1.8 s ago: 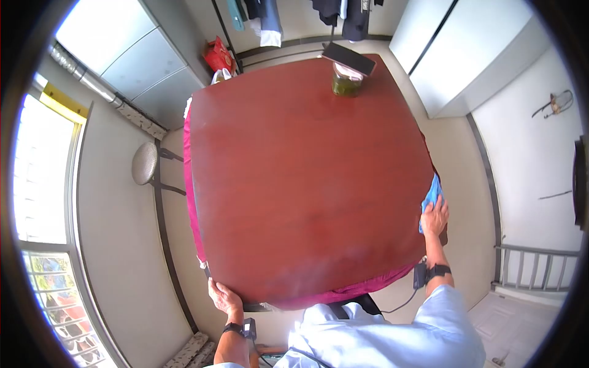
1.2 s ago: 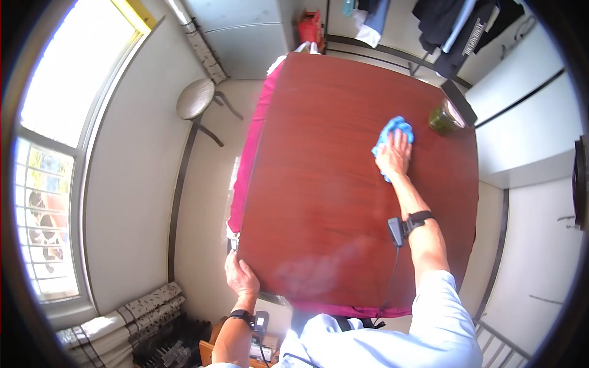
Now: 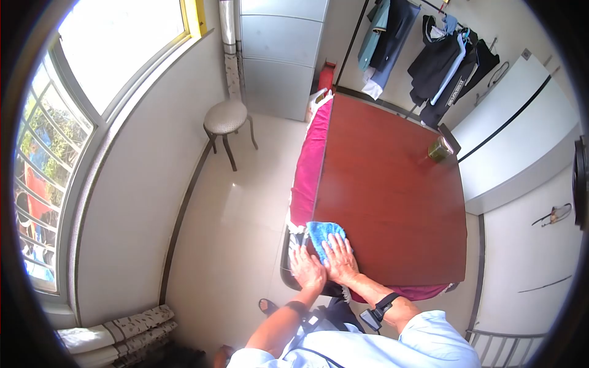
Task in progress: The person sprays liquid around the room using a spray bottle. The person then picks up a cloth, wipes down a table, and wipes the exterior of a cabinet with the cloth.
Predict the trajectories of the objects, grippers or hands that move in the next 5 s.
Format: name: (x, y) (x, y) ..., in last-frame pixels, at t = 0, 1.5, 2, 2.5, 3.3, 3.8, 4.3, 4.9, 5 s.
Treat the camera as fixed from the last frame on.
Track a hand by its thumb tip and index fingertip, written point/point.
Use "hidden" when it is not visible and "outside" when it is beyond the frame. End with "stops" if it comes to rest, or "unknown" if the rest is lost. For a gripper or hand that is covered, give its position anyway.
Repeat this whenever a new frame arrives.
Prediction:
blue cleaning cloth: (325, 236) (342, 108) (335, 121) (337, 136) (359, 140) (379, 118) (361, 109) (421, 127) (427, 131)
left hand: (314, 257)/(303, 247) (181, 182)/(179, 186) (252, 93)/(251, 99) (259, 119)/(257, 123) (284, 101)/(282, 105) (306, 90)/(304, 93) (336, 86)/(335, 87) (360, 78)/(360, 79) (367, 81)/(366, 80)
right hand: (326, 261)/(326, 242) (334, 113)/(344, 108) (327, 126)/(336, 118) (325, 140)/(340, 139) (352, 142)/(369, 144) (373, 113)/(385, 118) (353, 103)/(365, 111) (417, 123)/(426, 132) (424, 127)/(432, 135)

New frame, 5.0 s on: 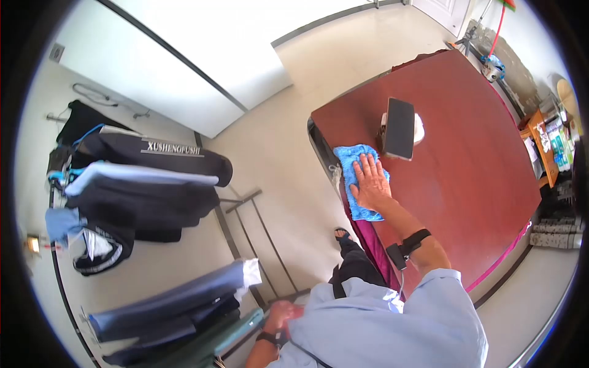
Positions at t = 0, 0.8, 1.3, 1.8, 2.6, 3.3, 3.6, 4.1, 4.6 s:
blue cleaning cloth: (358, 176) (341, 108) (360, 93) (378, 79) (417, 65) (449, 66) (461, 74) (484, 72) (484, 72)
left hand: (287, 303)/(286, 305) (260, 180)/(263, 182) (236, 139)/(240, 140) (246, 88)/(252, 87) (319, 43)/(317, 45) (370, 17)/(370, 20) (369, 21)/(368, 23) (428, 11)/(426, 13) (435, 23)/(436, 23)
right hand: (353, 185)/(358, 162) (332, 109)/(347, 95) (355, 91)/(374, 85) (373, 77)/(392, 76) (413, 62)/(430, 68) (452, 65)/(465, 73) (466, 75)/(477, 82) (487, 73)/(493, 77) (493, 77)/(490, 80)

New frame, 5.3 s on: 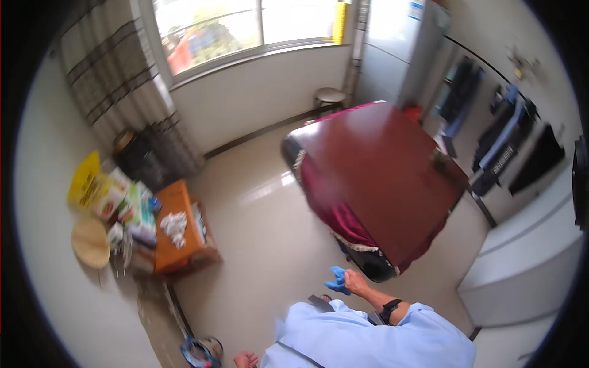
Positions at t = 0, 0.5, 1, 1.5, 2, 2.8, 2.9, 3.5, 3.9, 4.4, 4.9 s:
blue cleaning cloth: (338, 281) (391, 324) (359, 333) (316, 364) outside (429, 350) (434, 348) (473, 324) (478, 318) (482, 291) (484, 278)
left hand: (247, 349)/(253, 352) (278, 283)/(279, 284) (304, 268)/(302, 270) (294, 264)/(293, 261) (360, 286)/(358, 286) (458, 278)/(455, 281) (457, 275)/(454, 277) (465, 216)/(460, 212) (464, 164)/(453, 153) (459, 155)/(448, 142) (458, 144)/(446, 142)
right hand: (346, 274)/(346, 276) (396, 320)/(392, 323) (370, 340)/(366, 343) outside outside (415, 367)/outside (424, 365)/outside (481, 323)/(477, 327) (484, 312)/(480, 315) (485, 291)/(482, 295) unknown

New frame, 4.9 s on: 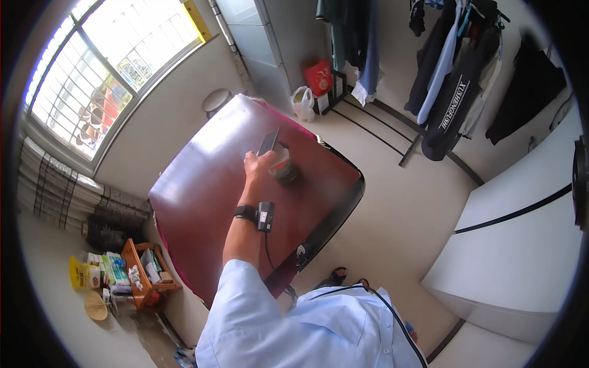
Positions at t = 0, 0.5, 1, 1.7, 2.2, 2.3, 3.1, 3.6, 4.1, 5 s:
blue cleaning cloth: (412, 315) (417, 296) (421, 277) (418, 292) (414, 293) (415, 294) (418, 299) hidden hidden hidden
black smartphone: (268, 144) (237, 209) (259, 247) (271, 255) (266, 244) (267, 237) (247, 246) (247, 236) (246, 235) (246, 241)
left hand: (273, 153)/(258, 155) (238, 221)/(241, 223) (264, 264)/(244, 252) (262, 279)/(268, 258) (258, 267)/(266, 245) (263, 259)/(262, 243) (228, 245)/(223, 230) (252, 234)/(231, 232) (253, 233)/(231, 230) (250, 268)/(237, 266)

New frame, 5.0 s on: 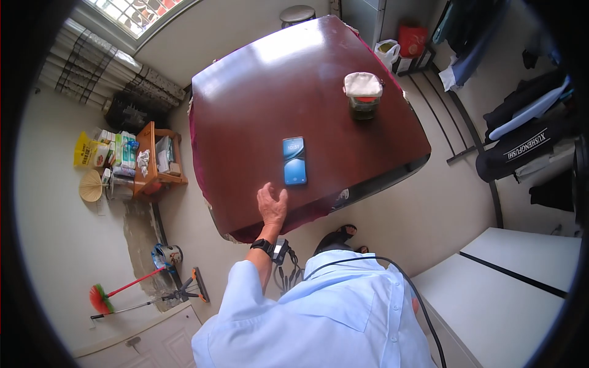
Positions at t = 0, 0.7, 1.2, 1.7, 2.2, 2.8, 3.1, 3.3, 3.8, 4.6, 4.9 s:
blue cleaning cloth: hidden (404, 300) (392, 327) outside hidden hidden hidden hidden hidden hidden hidden
left hand: (284, 191)/(270, 184) (284, 188)/(273, 185) (378, 219)/(372, 206) (489, 367)/(503, 358) unknown
right hand: (409, 298)/(407, 300) (404, 306)/(402, 308) (399, 341)/(394, 341) unknown

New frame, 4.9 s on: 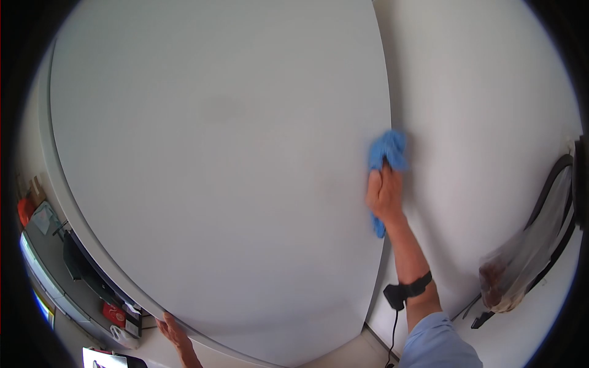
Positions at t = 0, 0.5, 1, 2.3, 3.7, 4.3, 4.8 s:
blue cleaning cloth: (387, 161) (384, 168) (104, 94) hidden (372, 177) (244, 296) (237, 333)
left hand: (163, 311)/(160, 305) (169, 312)/(165, 304) (170, 314)/(165, 303) (175, 311)/(155, 298) (170, 311)/(169, 306) stops
right hand: (376, 171)/(376, 159) (369, 180)/(379, 161) (104, 136)/(105, 100) (337, 75)/(341, 71) (366, 166)/(369, 159) (230, 310)/(227, 295) (241, 338)/(224, 334)

